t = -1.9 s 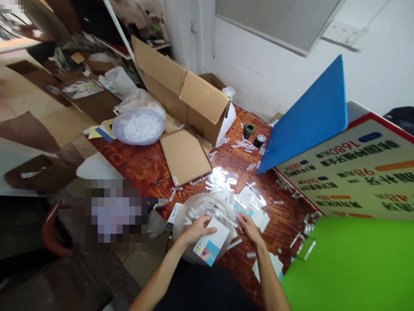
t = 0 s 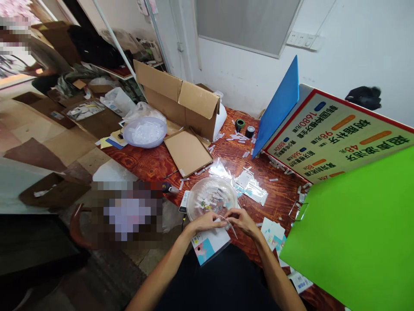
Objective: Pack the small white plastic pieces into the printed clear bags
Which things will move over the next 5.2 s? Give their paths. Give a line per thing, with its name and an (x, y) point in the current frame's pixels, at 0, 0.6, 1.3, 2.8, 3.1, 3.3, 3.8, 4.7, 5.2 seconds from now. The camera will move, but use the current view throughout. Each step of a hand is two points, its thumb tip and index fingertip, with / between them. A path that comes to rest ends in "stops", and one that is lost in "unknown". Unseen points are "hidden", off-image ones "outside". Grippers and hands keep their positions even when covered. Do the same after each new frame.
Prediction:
printed clear bag: (211, 243) (204, 236) (184, 229) (265, 259) outside hidden hidden hidden hidden
printed clear bag: hidden hidden hidden hidden hidden hidden (263, 190) (244, 186) (209, 180)
small white plastic pieces: (232, 227) (216, 213) hidden hidden hidden hidden hidden hidden hidden
left hand: (227, 224)/(221, 229) (216, 214)/(216, 217) (189, 216)/(186, 213) (254, 245)/(258, 229) (248, 228)/(246, 221) (244, 216)/(241, 213) (227, 212)/(226, 210) (240, 180)/(240, 180) (208, 174)/(209, 179)
right hand: (225, 220)/(225, 219) (219, 208)/(210, 208) (211, 201)/(210, 201) (277, 265)/(272, 265) outside (291, 289)/(291, 291) unknown

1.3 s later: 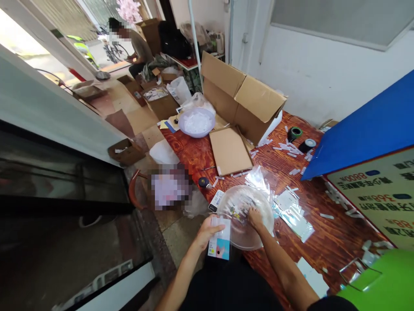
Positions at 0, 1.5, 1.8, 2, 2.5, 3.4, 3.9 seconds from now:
printed clear bag: (219, 238) outside outside hidden hidden hidden hidden
printed clear bag: hidden hidden hidden hidden (318, 229) (292, 214) (251, 192)
left hand: (227, 228)/(223, 220) (297, 299)/(304, 280) (290, 271)/(287, 259) (287, 253)/(283, 246) (267, 239)/(263, 233) (289, 205)/(288, 205) (252, 185)/(249, 189)
right hand: (245, 213)/(244, 212) outside outside outside unknown

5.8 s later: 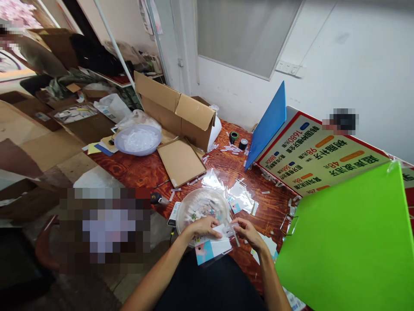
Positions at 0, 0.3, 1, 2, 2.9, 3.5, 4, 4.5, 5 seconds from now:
printed clear bag: (213, 246) (209, 252) (200, 251) (157, 243) (194, 233) (217, 237) (239, 247) outside hidden
small white plastic pieces: (234, 234) (229, 236) (218, 231) (162, 223) hidden hidden hidden hidden hidden
left hand: (223, 238)/(221, 234) (223, 239)/(217, 240) (214, 232)/(208, 235) (155, 229)/(164, 230) (204, 223)/(207, 218) (227, 227)/(228, 224) (247, 250)/(245, 242) (241, 226)/(239, 223) (224, 219)/(222, 220)
right hand: (232, 227)/(230, 227) (227, 234)/(227, 232) (216, 241)/(215, 237) unknown

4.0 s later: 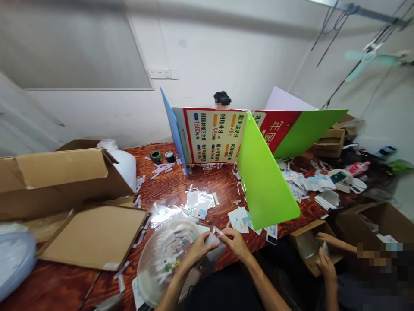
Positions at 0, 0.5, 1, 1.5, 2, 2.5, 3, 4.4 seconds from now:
printed clear bag: (214, 248) (288, 235) hidden hidden hidden hidden hidden hidden
printed clear bag: hidden hidden (204, 201) (201, 205) (153, 263) (155, 274) (172, 277) (169, 289)
small white plastic pieces: hidden hidden hidden hidden (179, 209) (173, 221) (174, 245) (171, 259)
left hand: (219, 243)/(217, 237) (205, 230)/(206, 228) (189, 241)/(191, 242) (172, 254)/(175, 256) (147, 260)/(156, 262) (151, 269)/(159, 267) (169, 267)/(177, 267) (164, 275)/(171, 268)
right hand: (220, 235)/(218, 239) (300, 233)/(298, 239) (211, 215)/(214, 221) (196, 206)/(199, 212) (178, 216)/(180, 217) (169, 224)/(171, 225) (174, 248)/(177, 251) (170, 250)/(173, 253)

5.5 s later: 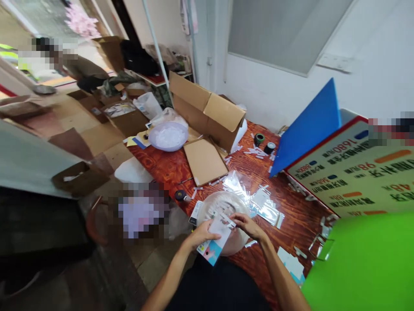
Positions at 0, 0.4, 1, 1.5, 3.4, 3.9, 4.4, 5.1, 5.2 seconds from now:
printed clear bag: (215, 239) (236, 241) (256, 252) outside hidden hidden hidden hidden hidden
small white plastic pieces: hidden hidden hidden hidden hidden hidden (254, 202) (243, 208) (243, 207)
left hand: (222, 239)/(222, 226) (243, 221)/(244, 231) (263, 234)/(258, 242) (277, 256)/(274, 258) (204, 223)/(203, 229) (207, 226)/(206, 230) (218, 221)/(217, 222) (246, 201)/(248, 201) (246, 201)/(249, 201)
right hand: (232, 222)/(228, 222) (250, 230)/(250, 233) (278, 248)/(267, 248) outside unknown

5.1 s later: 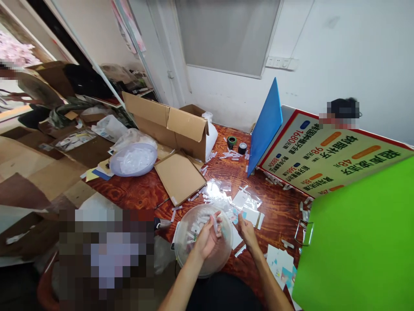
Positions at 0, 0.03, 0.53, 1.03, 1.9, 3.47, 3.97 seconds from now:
printed clear bag: (250, 217) (250, 217) (250, 217) (250, 217) (250, 217) hidden (215, 234)
small white plastic pieces: (215, 223) (215, 223) (217, 229) (219, 231) (227, 238) hidden hidden
left hand: (216, 215)/(220, 213) (217, 215)/(221, 213) (218, 218)/(219, 214) (223, 218)/(224, 215) (221, 224)/(227, 228) unknown

